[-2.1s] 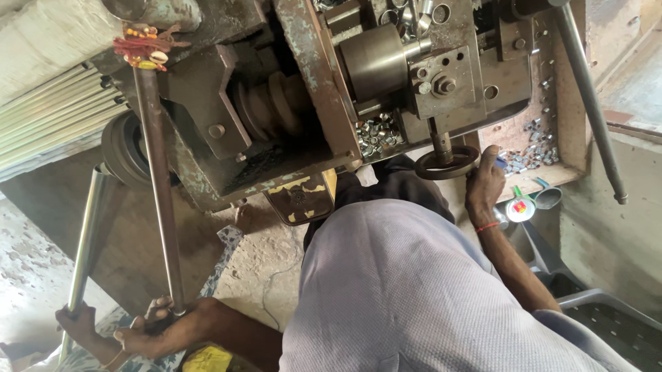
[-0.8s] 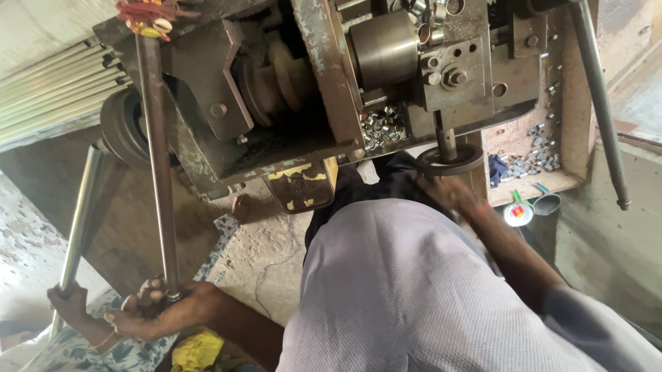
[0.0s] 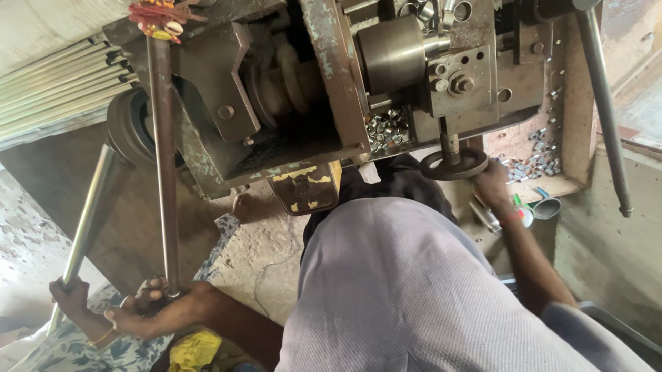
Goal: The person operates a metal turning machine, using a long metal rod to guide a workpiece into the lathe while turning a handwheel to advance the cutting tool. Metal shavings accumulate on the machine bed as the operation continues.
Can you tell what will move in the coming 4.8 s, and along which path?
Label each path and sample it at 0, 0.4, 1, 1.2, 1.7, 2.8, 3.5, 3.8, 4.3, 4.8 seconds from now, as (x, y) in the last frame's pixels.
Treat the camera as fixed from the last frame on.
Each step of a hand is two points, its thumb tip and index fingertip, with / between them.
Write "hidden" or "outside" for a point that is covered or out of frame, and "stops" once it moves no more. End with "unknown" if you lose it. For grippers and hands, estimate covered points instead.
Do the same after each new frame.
left hand: (111, 320)/(125, 301) (115, 319)/(127, 298) (135, 308)/(116, 304) (149, 295)/(117, 306) (131, 308)/(122, 302) (121, 319)/(135, 298) (131, 308)/(131, 298) (162, 282)/(123, 306) (142, 314)/(141, 302) (118, 315)/(117, 294)
right hand: (459, 169)/(455, 166) (496, 159)/(466, 160) (496, 157)/(473, 185) (432, 177)/(435, 182) (431, 186)/(429, 185) (493, 153)/(464, 167) (451, 169)/(445, 180) (466, 168)/(461, 166) (449, 169)/(443, 160) (446, 168)/(441, 165)

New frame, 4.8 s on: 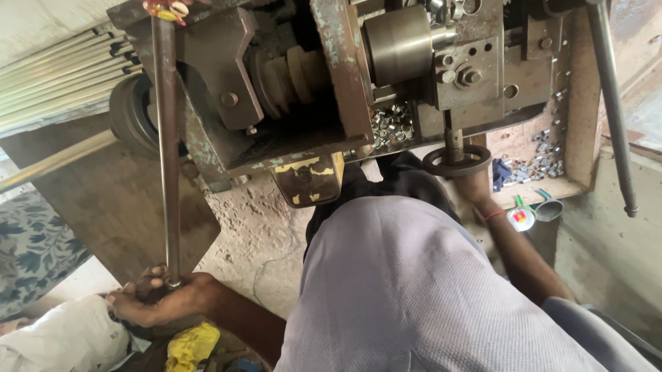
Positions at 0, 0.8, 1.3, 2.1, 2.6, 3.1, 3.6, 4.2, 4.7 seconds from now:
left hand: (116, 307)/(115, 286) (117, 309)/(120, 287) (117, 307)/(121, 286) (112, 304)/(123, 287) (112, 305)/(126, 288) (115, 307)/(128, 286) (164, 265)/(123, 290) (157, 276)/(122, 297) (151, 276)/(118, 294)
right hand: (448, 165)/(443, 162) (511, 147)/(484, 179) (448, 161)/(447, 157) (441, 180)/(439, 168) (472, 160)/(456, 175) (514, 145)/(483, 175) (451, 160)/(448, 159) (454, 160)/(451, 157) (443, 171)/(447, 164)

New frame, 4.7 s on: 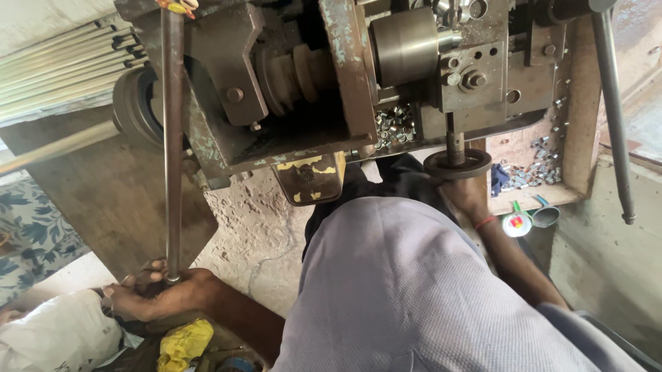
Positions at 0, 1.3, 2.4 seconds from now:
left hand: (148, 270)/(114, 287) (131, 282)/(117, 280) (152, 264)/(113, 288)
right hand: (444, 174)/(448, 166) (479, 168)/(471, 168) (439, 176)/(442, 174)

